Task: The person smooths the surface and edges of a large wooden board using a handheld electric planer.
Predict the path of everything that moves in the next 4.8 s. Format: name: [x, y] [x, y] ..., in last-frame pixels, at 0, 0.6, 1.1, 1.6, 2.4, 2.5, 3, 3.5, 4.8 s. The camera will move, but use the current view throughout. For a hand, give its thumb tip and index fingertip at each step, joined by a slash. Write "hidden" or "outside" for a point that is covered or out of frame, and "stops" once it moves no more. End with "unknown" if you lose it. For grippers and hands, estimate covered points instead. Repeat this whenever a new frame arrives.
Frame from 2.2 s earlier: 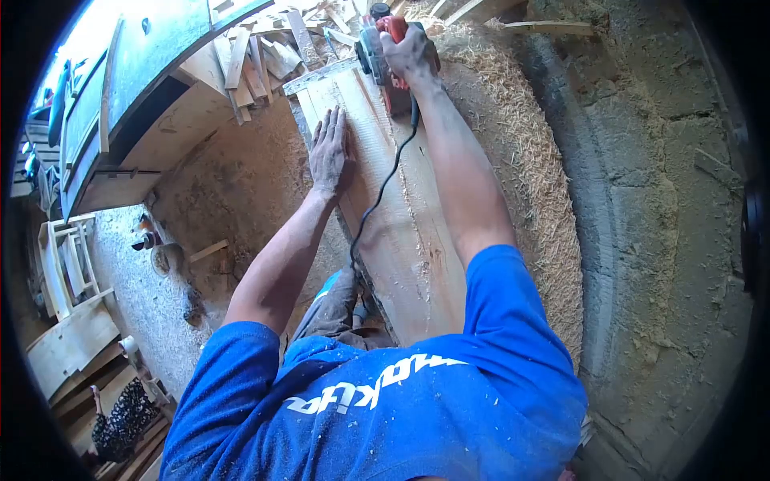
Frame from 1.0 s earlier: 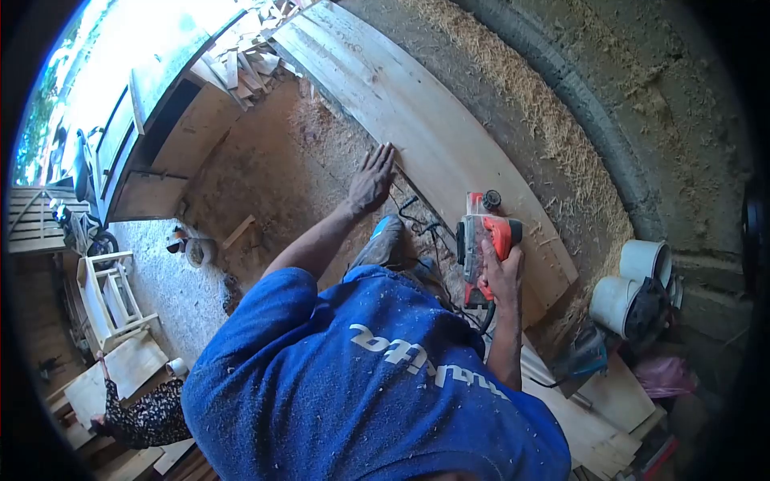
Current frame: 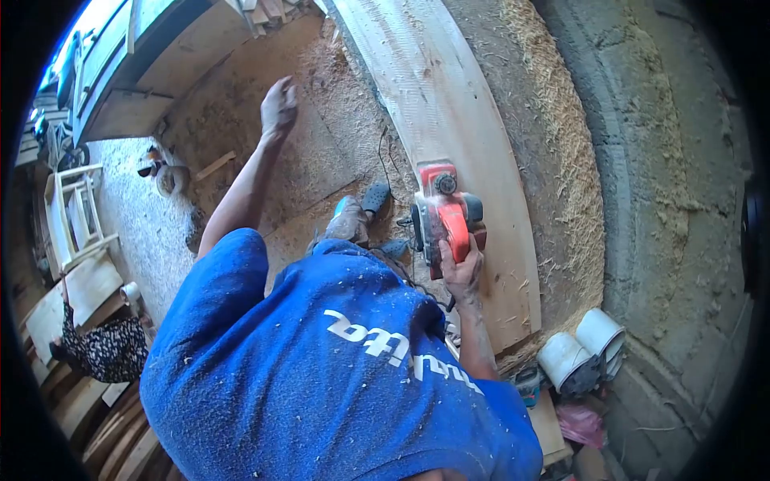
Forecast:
red electric planer: [448, 222] [393, 82] [400, 66] [445, 148] [441, 85] [457, 116] [470, 188] [530, 293] [380, 299]
thin wooden stick: hidden hidden hidden hidden hidden hidden hidden [568, 317] [491, 239]
left hand: [293, 89]/[291, 81] [270, 247]/[269, 249] [308, 78]/[303, 71] [356, 15]/[342, 6] [353, 36]/[358, 36] [402, 83]/[407, 90] [480, 174]/[485, 159] [537, 284]/[526, 270] [389, 303]/[383, 272]
right hand: [441, 242]/[452, 236] [383, 82]/[399, 76] [395, 71]/[406, 51] [437, 171]/[447, 163] [431, 91]/[447, 82] [440, 126]/[458, 116] [520, 348]/[533, 346] [561, 344]/[568, 335] [517, 277]/[502, 260]

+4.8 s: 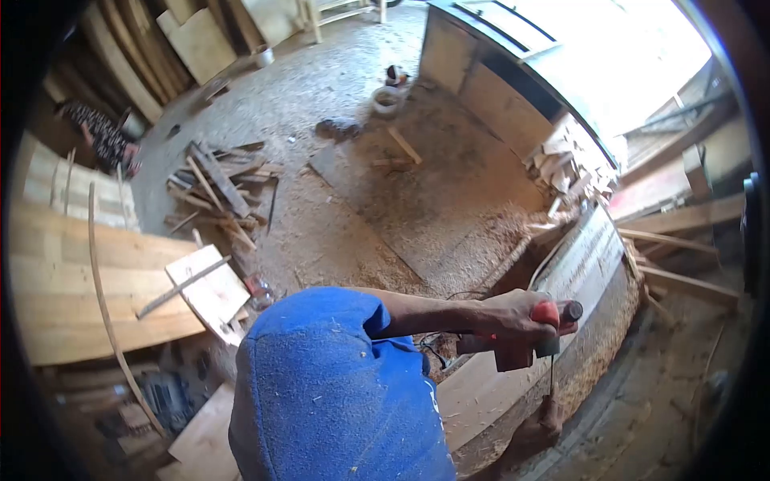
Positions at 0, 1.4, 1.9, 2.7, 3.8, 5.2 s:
red electric planer: [529, 329] [501, 404] [409, 479] outside outside outside
thin wooden stick: [552, 375] outside stops
left hand: [549, 332]/[547, 323] [506, 408]/[504, 402] outside/[411, 474] [347, 450]/[376, 461] [340, 439]/[365, 451] outside
right hand: [547, 401]/[556, 384] [438, 435]/[449, 438] [401, 477]/[416, 480] outside outside outside

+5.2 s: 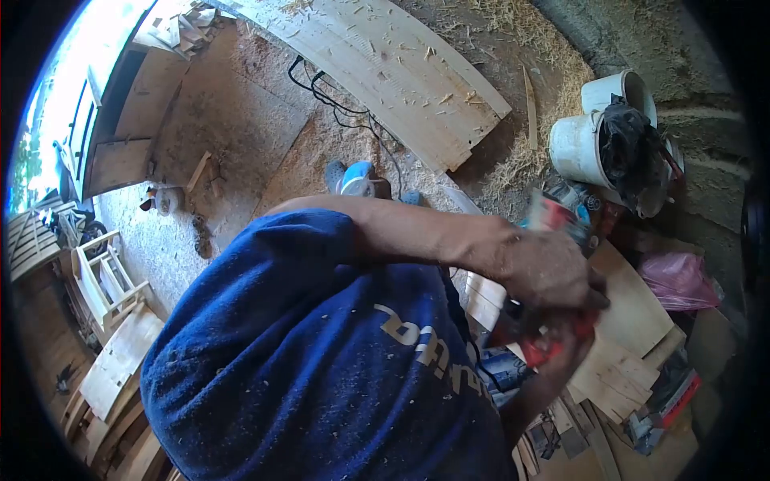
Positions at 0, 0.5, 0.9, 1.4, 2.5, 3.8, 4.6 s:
red electric planer: [547, 295] [470, 197] [479, 179] [454, 80] [479, 89] [337, 42] [442, 143]
left hand: [558, 312]/[589, 302] [473, 224]/[502, 219] [367, 49]/[352, 33] [363, 48]/[348, 33] [359, 47]/[347, 33] [281, 35]/[269, 28] [299, 27]/[278, 15]
right hand: [569, 321]/[569, 314] [466, 223]/[477, 208] [477, 193]/[489, 183] [449, 85]/[462, 79] [483, 102]/[489, 97] [327, 45]/[338, 39] [440, 165]/[453, 156]

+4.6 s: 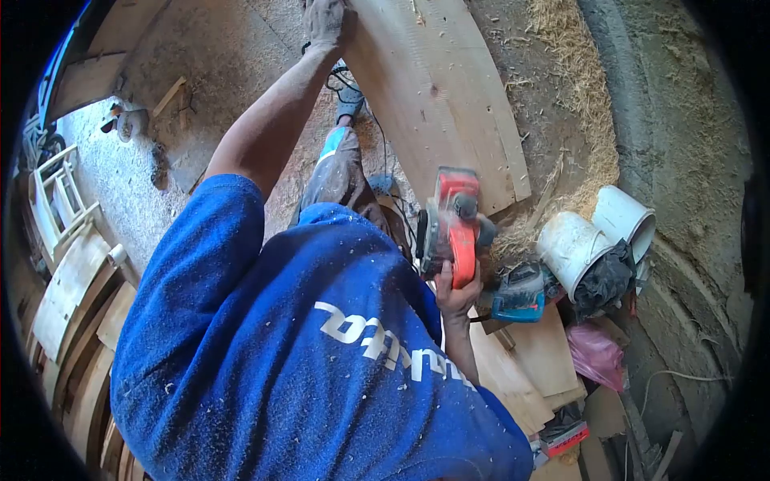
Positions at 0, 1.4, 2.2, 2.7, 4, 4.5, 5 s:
red electric planer: [455, 228] [481, 215] outside [516, 170] [534, 353] [533, 334] [526, 330]
left hand: outside outside outside outside [473, 242]/[499, 224] [457, 240]/[478, 219] [410, 207]/[397, 175]
right hand: [445, 255]/[459, 245] [471, 245]/[481, 236] outside [512, 190]/[521, 182] [532, 359]/[535, 355] [534, 340]/[533, 337] [525, 315]/[528, 310]

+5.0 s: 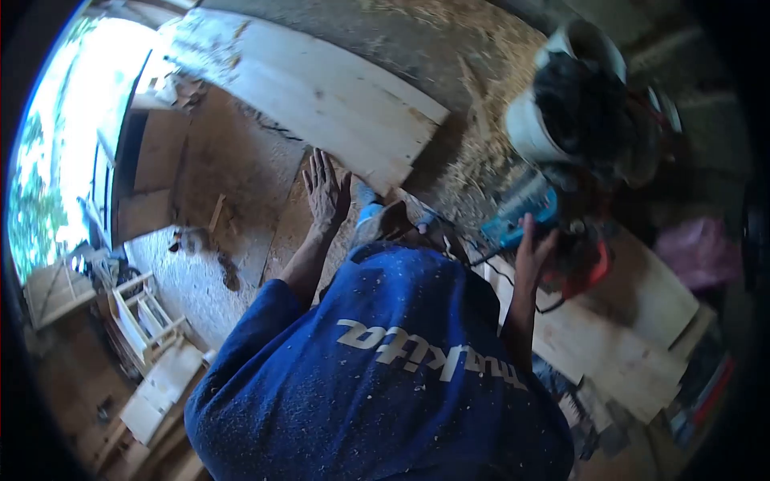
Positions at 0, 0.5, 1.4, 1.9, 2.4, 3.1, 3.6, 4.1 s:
teal electric planer: [523, 214] [505, 236] [437, 220] [395, 179] [323, 132] [245, 87] [216, 73] [186, 59]
left hand: [350, 174]/[322, 153] [435, 223]/[456, 198] [376, 245]/[383, 222] [317, 235]/[321, 223] [302, 207]/[304, 195] [276, 128]/[280, 141] [245, 101]/[248, 115] [218, 81]/[223, 95]
right hand: [534, 218]/[546, 217] [498, 245]/[508, 232] [416, 249]/[425, 223] [354, 198]/[367, 178] [277, 144]/[290, 128] [205, 94]/[217, 84] [184, 77]/[193, 66] [161, 63]/[169, 54]

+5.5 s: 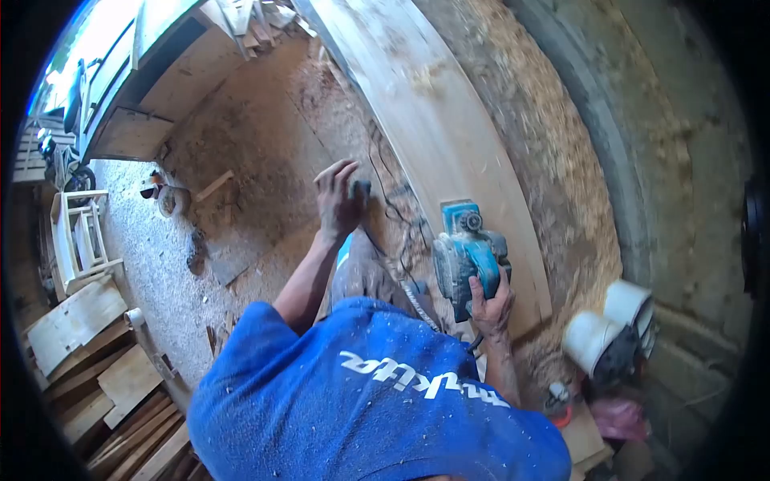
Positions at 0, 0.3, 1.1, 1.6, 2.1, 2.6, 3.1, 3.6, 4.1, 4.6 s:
teal electric planer: [470, 259] [508, 365] [501, 314] [461, 202] [403, 88] [357, 22] outside outside [503, 290] [523, 355]
left hand: [355, 183]/[353, 165] [459, 285]/[466, 259] [401, 267]/[389, 243] [369, 223]/[356, 201] [391, 184]/[396, 172] [397, 135]/[402, 112] [387, 126]/[399, 111] [255, 160]/[257, 153] [424, 196]/[420, 175] [460, 253]/[457, 226]
right hand: [473, 275]/[487, 260] [503, 383]/[515, 374] [495, 328]/[505, 311] [454, 208]/[469, 198] [386, 79]/[408, 74] [340, 7]/[359, 7] outside outside [505, 309]/[517, 295] [519, 376]/[528, 367]

